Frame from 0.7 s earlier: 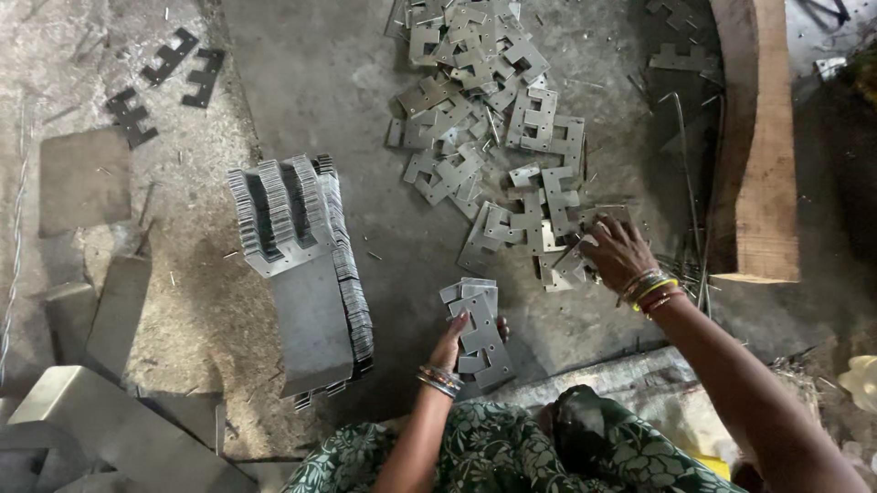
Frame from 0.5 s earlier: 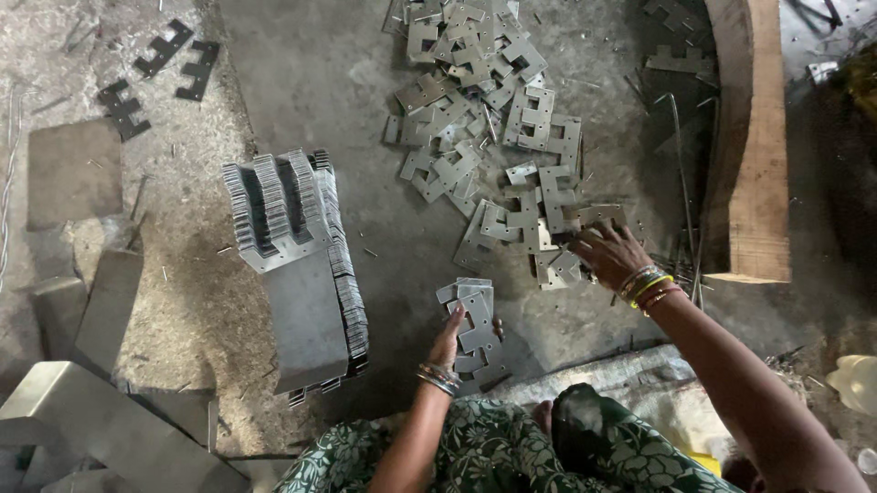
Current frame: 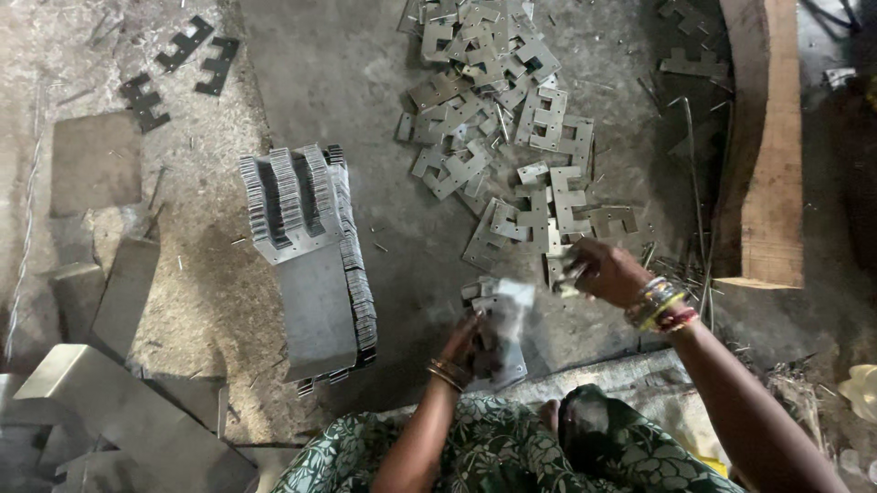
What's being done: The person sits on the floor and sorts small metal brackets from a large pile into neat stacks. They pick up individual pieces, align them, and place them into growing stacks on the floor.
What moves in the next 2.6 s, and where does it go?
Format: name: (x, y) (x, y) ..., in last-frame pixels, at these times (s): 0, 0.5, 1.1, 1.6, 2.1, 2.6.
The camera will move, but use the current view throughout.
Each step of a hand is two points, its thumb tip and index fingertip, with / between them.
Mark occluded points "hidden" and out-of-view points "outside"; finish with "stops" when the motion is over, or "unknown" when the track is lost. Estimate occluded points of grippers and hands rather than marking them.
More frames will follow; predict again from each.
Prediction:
stack of notched metal brackets: (496, 333) (485, 325) (473, 321) (476, 318) (472, 322) (460, 315)
notched metal bracket: (567, 273) (552, 287) hidden hidden hidden hidden
notched metal bracket: (534, 219) (534, 219) (534, 219) (537, 219) (505, 282) hidden
notched metal bracket: (508, 222) (508, 222) (508, 222) (508, 222) (508, 222) (509, 269)
left hand: (488, 317)/(497, 314) (481, 316)/(493, 308) (461, 306)/(475, 301) (462, 300)/(476, 292) (443, 297)/(470, 296) (447, 298)/(457, 290)
right hand: (575, 280)/(574, 260) (573, 281)/(565, 269) (567, 201)/(575, 185) (528, 235)/(549, 201) (511, 266)/(515, 242) (519, 292)/(528, 271)

